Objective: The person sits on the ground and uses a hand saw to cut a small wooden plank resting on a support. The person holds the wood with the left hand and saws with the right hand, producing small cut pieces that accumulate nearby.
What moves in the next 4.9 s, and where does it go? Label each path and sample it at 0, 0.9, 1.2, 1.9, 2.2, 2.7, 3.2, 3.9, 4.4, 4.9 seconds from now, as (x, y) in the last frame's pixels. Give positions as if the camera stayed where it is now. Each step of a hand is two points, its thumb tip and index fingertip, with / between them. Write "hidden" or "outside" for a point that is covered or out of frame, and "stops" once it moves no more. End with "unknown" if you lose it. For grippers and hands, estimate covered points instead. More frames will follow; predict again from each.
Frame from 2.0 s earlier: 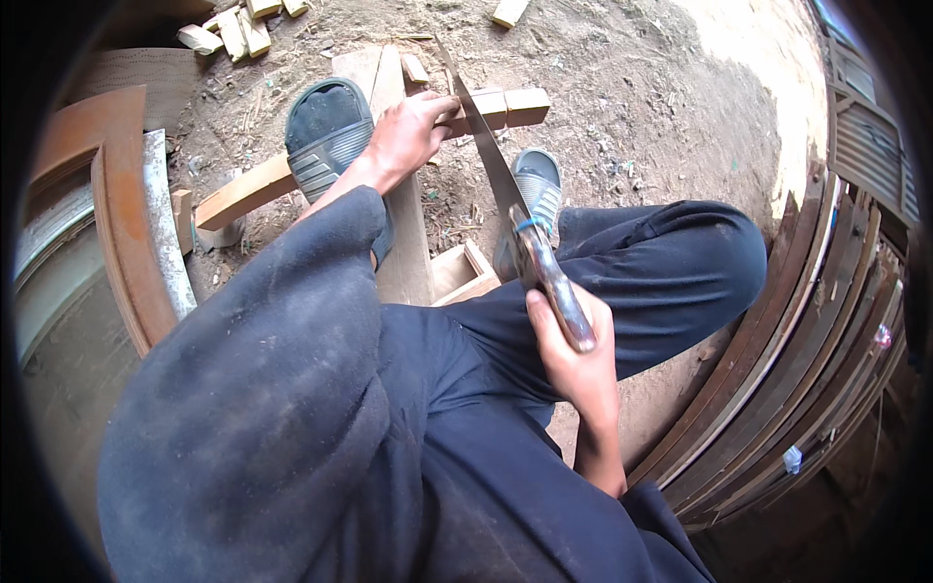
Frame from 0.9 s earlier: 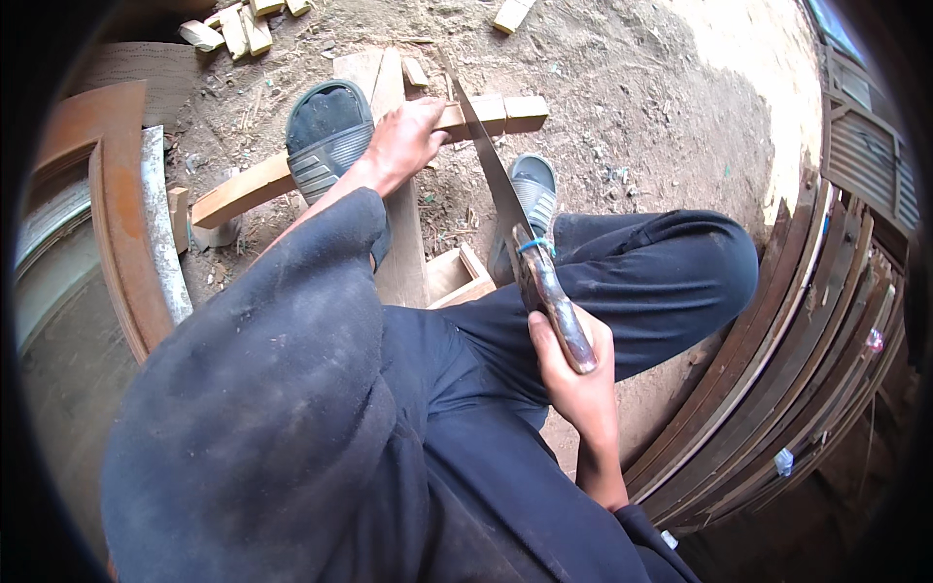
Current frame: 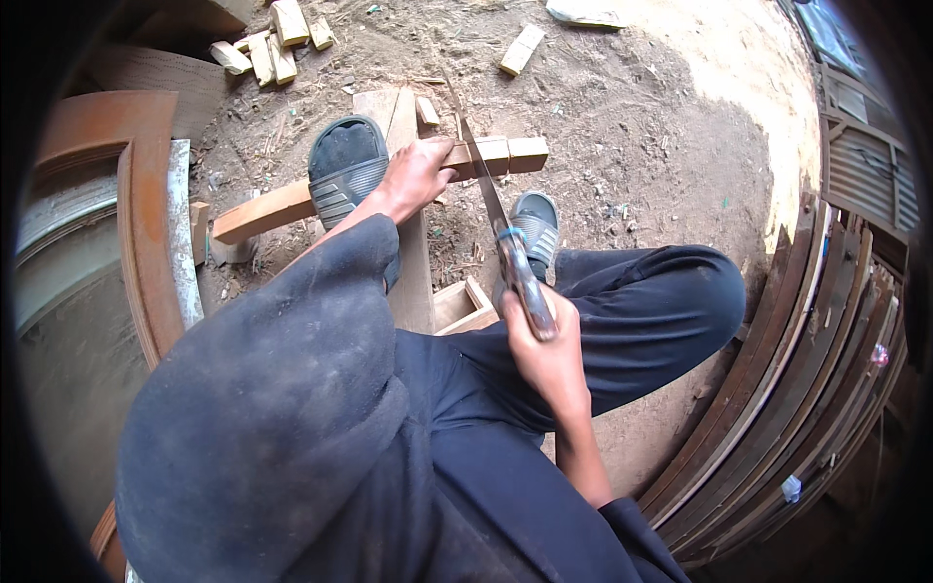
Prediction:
hand saw: (500, 219) (516, 262) (515, 263) (504, 234) (498, 227) (516, 287) (516, 285) (510, 277) (498, 230) (522, 268)
long narrow wooden plank: (394, 175) (389, 174) (393, 175) (387, 179) (391, 178) (390, 179) (391, 167) (389, 167) (390, 164) (389, 156)
left hand: (449, 170)/(451, 144) (442, 171)/(440, 140) (448, 172)/(447, 141) (443, 182)/(448, 157) (448, 178)/(445, 158) (442, 179)/(442, 153) (440, 173)/(436, 138) (435, 172)/(434, 137) (443, 159)/(433, 131) (441, 162)/(425, 121)
right hand: (513, 302)/(516, 315) (538, 353)/(543, 369) (532, 348)/(537, 360) (522, 318)/(529, 335) (512, 314)/(519, 331) (530, 380)/(535, 393) (528, 364)/(529, 374) (523, 359)/(528, 371) (516, 312)/(520, 330) (537, 352)/(541, 366)

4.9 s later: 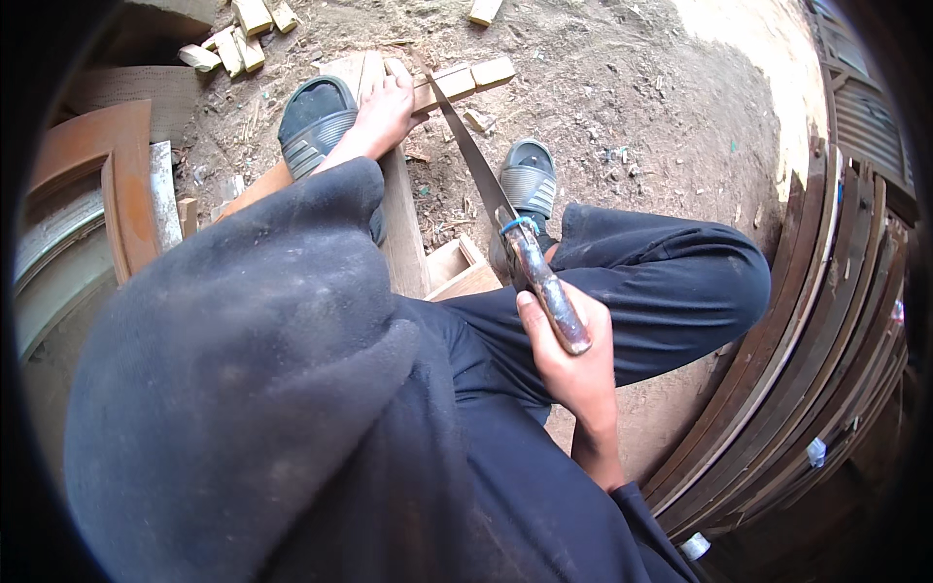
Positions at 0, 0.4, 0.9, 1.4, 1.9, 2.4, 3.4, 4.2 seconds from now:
hand saw: (499, 206) (512, 210) (483, 192) (485, 187) (444, 106) (455, 142) (480, 157) (496, 75)
long narrow wooden plank: (367, 120) (364, 113) (361, 131) (365, 136) (361, 136) (366, 137) (360, 124) (348, 135)
left hand: (422, 118)/(400, 80) (423, 116)/(396, 74) (418, 127)/(407, 93) (423, 129)/(407, 95) (426, 134)/(412, 93) (420, 130)/(407, 96) (408, 114)/(402, 86) (267, 148)/(257, 131)
right hand: (525, 300)/(531, 316) (549, 308)/(555, 325) (513, 286)/(521, 304) (514, 279)/(515, 292) (470, 178)/(474, 200) (478, 218)/(483, 235) (487, 275)/(495, 290) (504, 160)/(494, 166)

